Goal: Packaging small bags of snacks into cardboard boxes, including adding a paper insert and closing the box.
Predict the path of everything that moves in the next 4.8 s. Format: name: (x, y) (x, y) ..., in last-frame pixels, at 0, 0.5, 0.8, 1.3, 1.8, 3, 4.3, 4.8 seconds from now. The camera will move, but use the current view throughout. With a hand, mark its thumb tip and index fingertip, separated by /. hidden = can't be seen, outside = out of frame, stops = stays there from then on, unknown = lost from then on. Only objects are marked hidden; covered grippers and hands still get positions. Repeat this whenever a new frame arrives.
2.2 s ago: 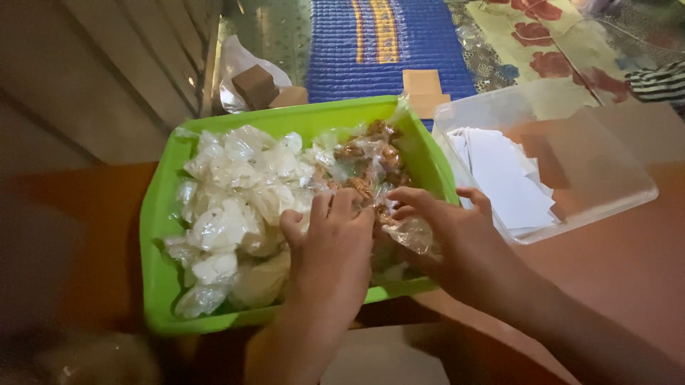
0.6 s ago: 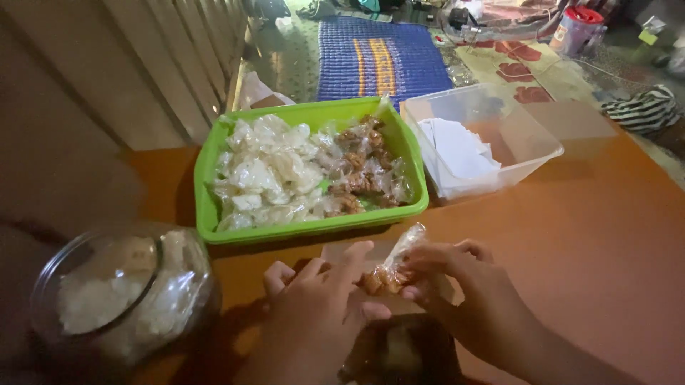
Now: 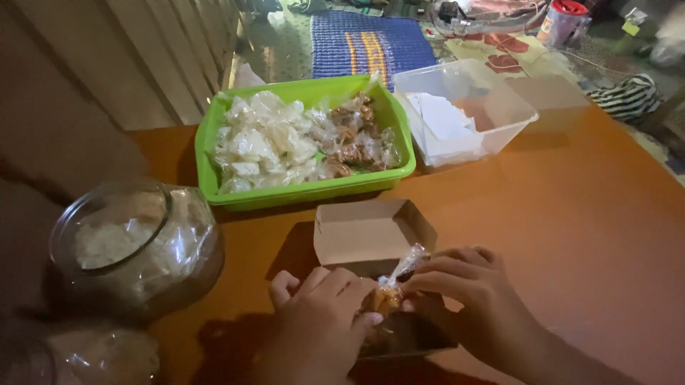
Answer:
small clear bag of brown snacks: (390, 292) (404, 308) (404, 311) hidden hidden (408, 317) stops
left hand: (375, 317)/(376, 291) (395, 327)/(390, 328) (388, 330)/(384, 331) (387, 328)/(386, 334) (398, 332)/(393, 332) (353, 291)/(354, 301) (351, 304)/(355, 307) (380, 299)/(377, 306)
right hand: (410, 306)/(403, 291) (425, 311)/(413, 315) (424, 320)/(414, 320) (441, 312)/(432, 318) (431, 317)/(427, 319) (440, 284)/(437, 279) (433, 308)/(425, 300) (433, 312)/(424, 313)

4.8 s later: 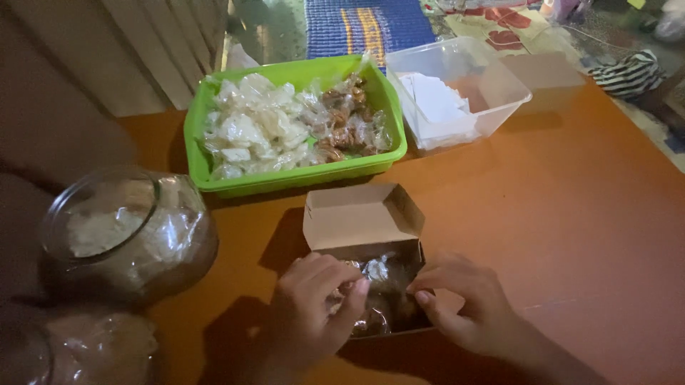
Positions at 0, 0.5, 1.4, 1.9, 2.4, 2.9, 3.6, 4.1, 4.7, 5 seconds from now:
folded white paper insert: hidden hidden hidden hidden hidden hidden (431, 94) (452, 107) (462, 86) (459, 122)
left hand: (362, 281)/(361, 288) (436, 244)/(418, 256) (456, 104)/(444, 119) (437, 110)/(431, 122) (421, 127)/(428, 133) (424, 128)/(424, 138) (424, 124)/(429, 135) (413, 115)/(430, 120) (447, 84)/(434, 95) (441, 94)/(429, 105)
right hand: (416, 292)/(407, 293) (454, 265)/(446, 264) (488, 123)/(492, 125) (462, 108)/(464, 105) (441, 129)/(448, 130) (451, 133)/(443, 132) (456, 114)/(459, 120) (464, 112)/(452, 114) (482, 100)/(483, 98) (484, 125)/(474, 124)

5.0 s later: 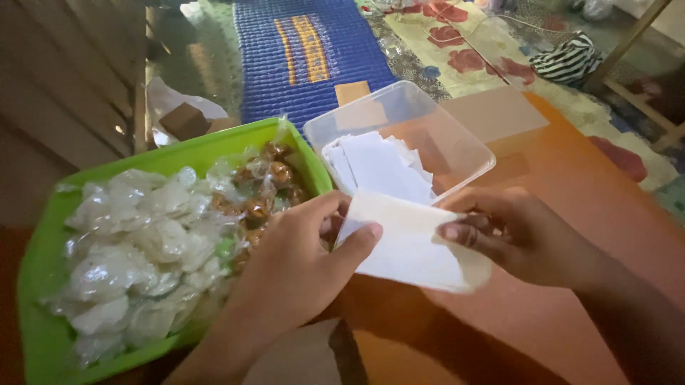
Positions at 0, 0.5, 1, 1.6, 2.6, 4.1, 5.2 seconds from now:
folded white paper insert: (412, 242) (383, 323) outside outside outside outside outside
left hand: (377, 227)/(366, 224) (320, 315)/(289, 339) outside outside outside outside outside
right hand: (446, 234)/(433, 225) (442, 299)/(431, 285) (441, 365)/(427, 359) outside outside outside outside

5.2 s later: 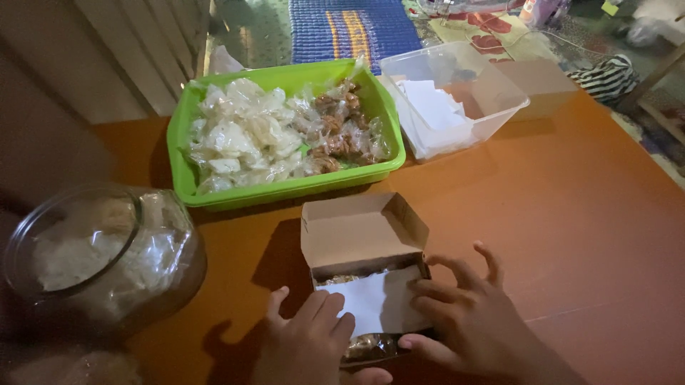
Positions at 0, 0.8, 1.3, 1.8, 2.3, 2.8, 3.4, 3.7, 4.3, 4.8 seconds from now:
brown cardboard box with hinged lid: (368, 274) (368, 274) (368, 274) (368, 274) (369, 278) (371, 277) (369, 277) (370, 279) (375, 287) (381, 291)
left hand: (395, 372)/(341, 334) (340, 328)/(346, 331) (333, 320)/(337, 278) (304, 285)/(288, 242) (312, 285)/(299, 255) (310, 285)/(310, 245) (303, 286)/(296, 256) (305, 291)/(297, 259) (296, 290)/(290, 263) (292, 324)/(310, 258)
right hand: (398, 343)/(420, 316) (410, 348)/(415, 307) (444, 281)/(426, 267) (440, 253)/(437, 220) (424, 261)/(416, 226) (427, 260)/(408, 231) (436, 262)/(423, 238) (433, 266)/(424, 241) (437, 268)/(430, 239) (422, 290)/(422, 245)

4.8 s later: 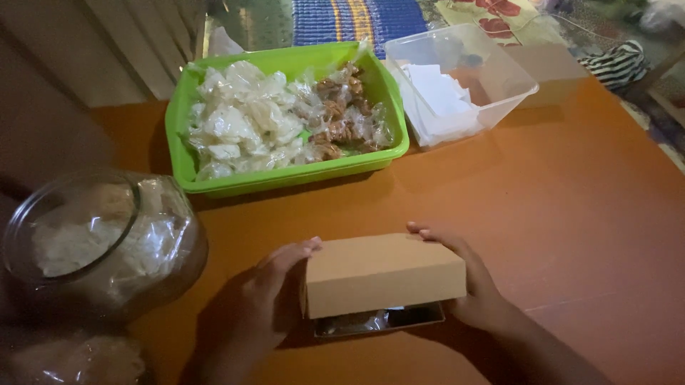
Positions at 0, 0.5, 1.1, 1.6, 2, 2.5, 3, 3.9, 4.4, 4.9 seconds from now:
brown cardboard box with hinged lid: (381, 281) (379, 286) (376, 284) (376, 283) (374, 282) (375, 282) (371, 282) (371, 280) (427, 280) (525, 256)
left hand: (292, 312)/(310, 247) (302, 282)/(321, 259) (289, 272)/(305, 251) (332, 322)/(315, 243) (343, 310)/(328, 241) (351, 325)/(342, 257) (353, 332)/(340, 256) (345, 344)/(327, 250) (385, 347)/(378, 257) (481, 306)/(472, 229)
right hand: (422, 281)/(424, 236) (407, 326)/(406, 249) (440, 249)/(424, 234) (443, 312)/(417, 232) (422, 308)/(404, 238) (411, 315)/(400, 238) (407, 306)/(396, 234) (411, 302)/(403, 227) (475, 298)/(456, 236) (557, 294)/(550, 237)

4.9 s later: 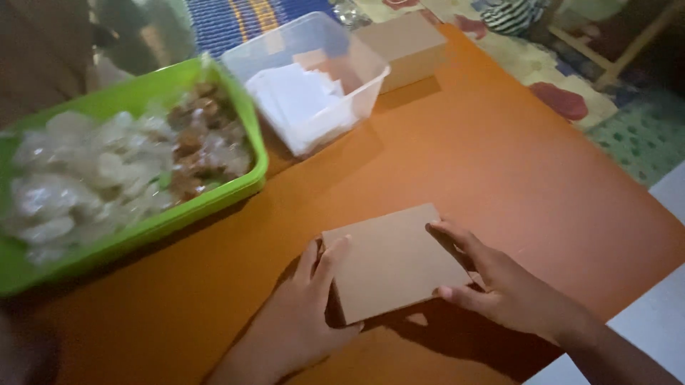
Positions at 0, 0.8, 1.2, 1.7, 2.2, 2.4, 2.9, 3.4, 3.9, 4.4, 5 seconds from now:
brown cardboard box with hinged lid: (396, 263) (497, 143) (506, 92) (491, 63) (469, 41) (460, 38) (454, 32) (453, 30) stops
left hand: (367, 327)/(348, 243) (481, 190)/(451, 134) (474, 130)/(456, 91) (434, 103)/(423, 55) (422, 104)/(417, 58) (423, 104)/(415, 56) (432, 99)/(417, 57) (437, 95)/(422, 53) (436, 120)/(422, 84) (393, 181)/(374, 133) (309, 304)/(287, 237)
right hand: (439, 291)/(429, 228) (533, 178)/(537, 141) (540, 113)/(543, 93) (528, 76)/(529, 52) (500, 52)/(499, 34) (492, 57)/(486, 27) (484, 41)/(477, 21) (481, 52)/(477, 15) (464, 63)/(463, 36) (424, 112)/(424, 88) (331, 212)/(328, 191)

